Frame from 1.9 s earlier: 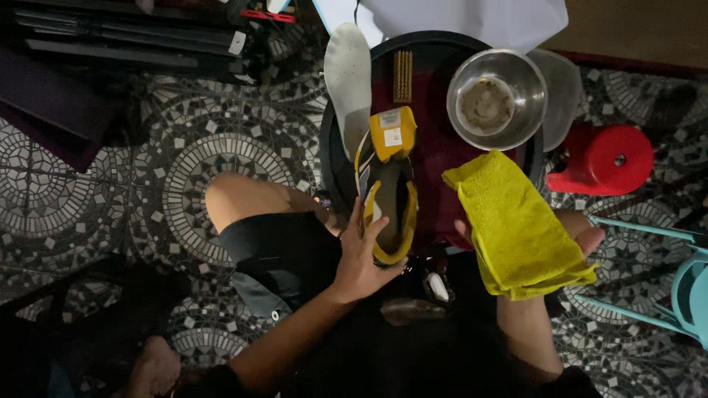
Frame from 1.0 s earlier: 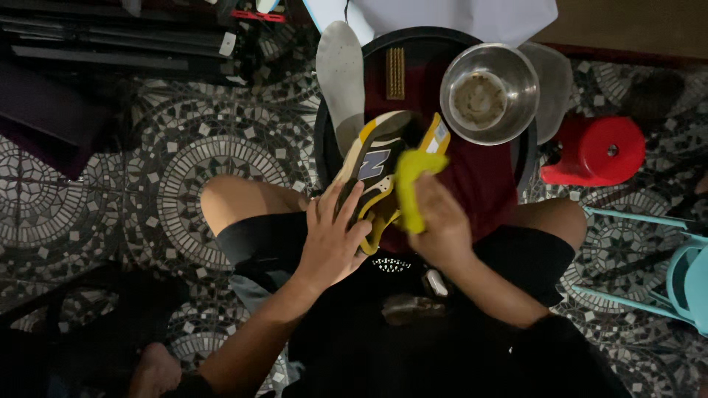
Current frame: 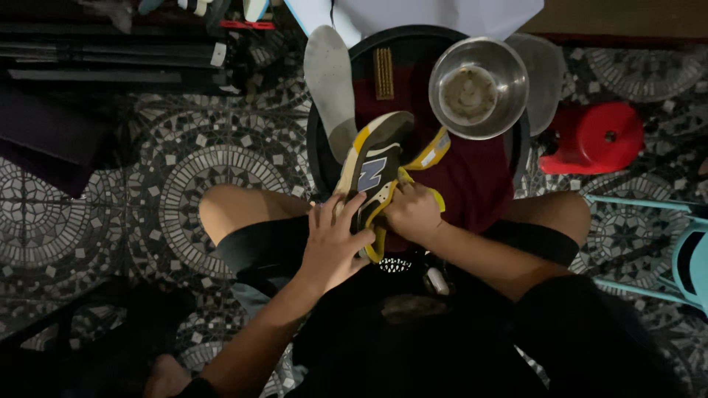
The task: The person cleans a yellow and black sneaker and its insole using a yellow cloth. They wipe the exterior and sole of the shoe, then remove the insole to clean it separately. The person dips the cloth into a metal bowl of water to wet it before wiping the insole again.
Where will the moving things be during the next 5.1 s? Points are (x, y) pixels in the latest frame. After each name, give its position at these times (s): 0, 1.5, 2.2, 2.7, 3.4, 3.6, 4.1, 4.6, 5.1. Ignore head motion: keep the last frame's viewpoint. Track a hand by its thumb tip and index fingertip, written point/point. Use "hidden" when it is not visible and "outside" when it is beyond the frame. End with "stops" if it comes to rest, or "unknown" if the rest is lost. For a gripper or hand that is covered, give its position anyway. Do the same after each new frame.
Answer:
yellow and black sneaker: (374, 179) (379, 171) (381, 173) (380, 173) (376, 175) (377, 176) (417, 190) (413, 198) (415, 199)
yellow cloth: (426, 192) (403, 204) (375, 228) (376, 232) (400, 246) (449, 239) (506, 210) (479, 218) (450, 230)
left hand: (370, 257)/(366, 239) (370, 249)/(358, 182) (369, 251)/(365, 183) (373, 246)/(356, 178) (368, 250)/(349, 176) (359, 243)/(336, 172) (430, 263)/(394, 242) (391, 203)/(391, 189) (351, 292)/(342, 299)
right hand: (396, 194)/(398, 212) (402, 173)/(401, 186) (372, 228)/(374, 235) (353, 220)/(360, 221) (386, 231)/(384, 233) (441, 228)/(442, 230) (515, 211)/(497, 196) (499, 214)/(483, 204) (459, 229)/(456, 222)

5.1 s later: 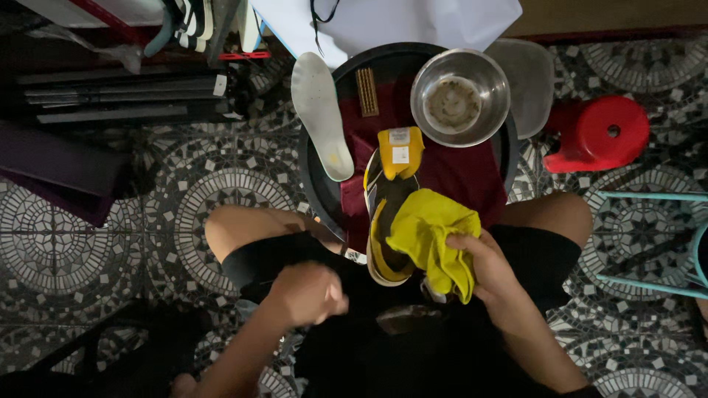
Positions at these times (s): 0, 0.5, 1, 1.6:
yellow cloth: (436, 238) (471, 223) (478, 232) (413, 254)
left hand: (342, 305)/(333, 312) (321, 276)/(320, 273) (409, 183)/(377, 166) (386, 192)/(377, 177)
right hand: (444, 236)/(443, 229) (485, 209)/(472, 205) (502, 216)/(485, 206) (420, 243)/(412, 240)

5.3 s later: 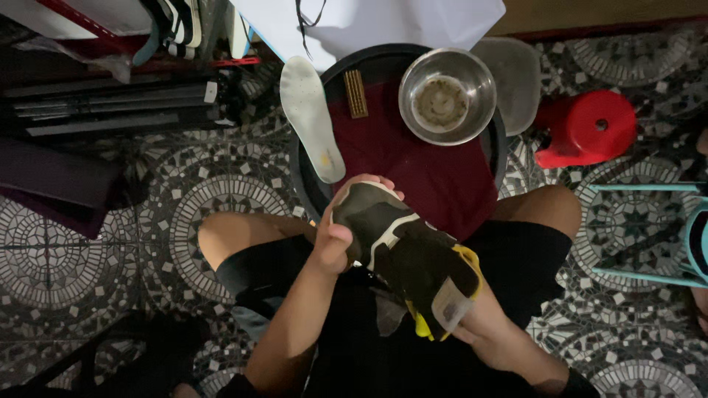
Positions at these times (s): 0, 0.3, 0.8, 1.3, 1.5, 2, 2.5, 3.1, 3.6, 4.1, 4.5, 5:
yellow and black sneaker: (404, 252) (383, 220) (397, 202) (389, 198) (385, 200) (379, 199) (379, 212) (385, 213) (382, 207) (363, 187) (365, 177) (367, 180)
yellow cloth: hidden (445, 278) (552, 236) (523, 224) (495, 202) (456, 164) (366, 153) (369, 138) (372, 179) (389, 201) (373, 181) (390, 186)
left hand: (331, 230)/(377, 181) (327, 196)/(365, 168) (359, 137)/(363, 145) (389, 189)/(382, 143) (386, 175)/(378, 158) (356, 152)/(350, 150) (336, 130)/(366, 122) (344, 122)/(367, 133) (344, 115)/(342, 114) (363, 197)/(342, 174) (355, 195)/(354, 205) (351, 194)/(351, 179)

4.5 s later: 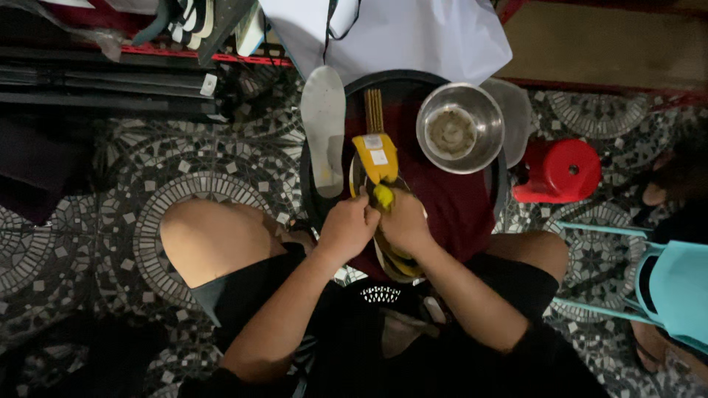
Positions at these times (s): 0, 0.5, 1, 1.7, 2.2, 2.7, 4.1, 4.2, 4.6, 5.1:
yellow and black sneaker: (381, 193) (380, 197) (383, 203) (387, 198) (399, 226) (415, 232) (389, 228) (382, 235) (425, 245) (463, 284)
yellow cloth: (384, 198) (400, 204) (410, 255) (508, 235) (525, 242) (460, 250) (480, 279) (500, 269) (479, 279) (550, 253)
left hand: (369, 210)/(366, 220) (365, 209)/(363, 193) (370, 204)/(366, 219) (449, 216)/(406, 197) (399, 245)/(404, 219) (417, 262)/(406, 214) (344, 233)/(362, 206) (334, 233)/(357, 217) (341, 270)/(395, 215) (455, 353)/(475, 325)
right hand: (377, 205)/(380, 204) (385, 229)/(379, 224) (403, 242)/(407, 244) (528, 236)/(526, 226) (548, 247)/(545, 231) (456, 290)/(461, 255) (481, 323)/(514, 292) (548, 291)/(526, 256) (513, 317)/(488, 282) (566, 284)/(560, 231)

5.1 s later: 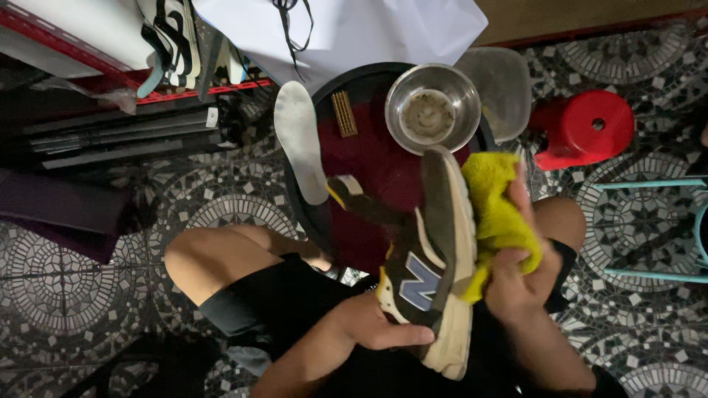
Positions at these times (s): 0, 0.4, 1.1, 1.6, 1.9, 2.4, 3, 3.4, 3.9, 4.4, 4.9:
yellow and black sneaker: (431, 263) (393, 228) (363, 199) (320, 190) (360, 207) (362, 201) (334, 204) (386, 277) (412, 238) (370, 217) (385, 226)
yellow cloth: (498, 219) (451, 258) (439, 257) (469, 292) (477, 236) (441, 265) (481, 239) (462, 218) (503, 276) (505, 221) (478, 221)
left hand: (428, 333)/(447, 302) (402, 295)/(408, 250) (378, 261)/(368, 211) (294, 231)/(311, 223) (304, 236)/(323, 217) (345, 245)/(366, 212) (370, 256)/(380, 225) (391, 256)/(396, 229) (381, 252)/(388, 236) (333, 249)/(356, 242) (342, 268)/(344, 270)
right hand: (511, 248)/(512, 193) (464, 292)/(460, 246) (448, 298)/(440, 267) (498, 264)/(481, 268) (532, 234)/(498, 208) (453, 337)/(459, 300) (475, 266)/(488, 261) (463, 208)/(455, 209) (522, 232)/(493, 231) (532, 236)/(521, 233) (455, 251)/(476, 209)

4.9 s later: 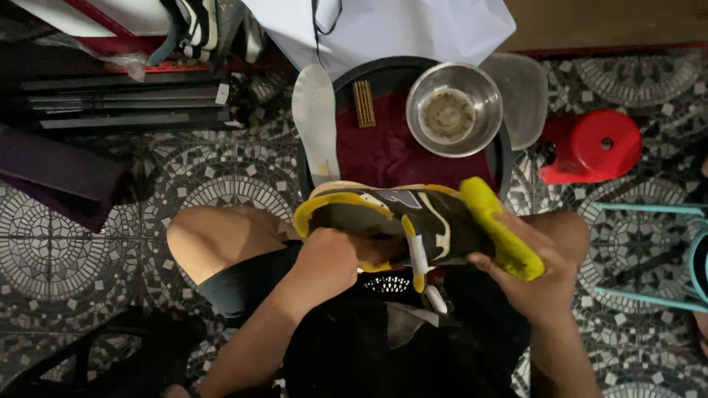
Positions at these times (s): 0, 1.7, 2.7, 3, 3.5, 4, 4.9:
yellow and black sneaker: (398, 224) (368, 218) (443, 248) (443, 249) (366, 161) (379, 204) (368, 175)
yellow cloth: (500, 229) (457, 271) (542, 194) (528, 198) (440, 253) (487, 252) (454, 257)
left hand: (351, 263)/(354, 265) (366, 243)/(397, 197) (432, 289)/(424, 250) (426, 290)/(391, 269) (386, 198)/(367, 177) (355, 207)/(368, 188) (439, 237)/(418, 240)
right hand: (473, 257)/(500, 216) (475, 322)/(474, 289) (526, 242)/(564, 200) (539, 238)/(549, 202) (432, 293)/(434, 272) (485, 296)/(504, 268) (452, 209)/(440, 221)

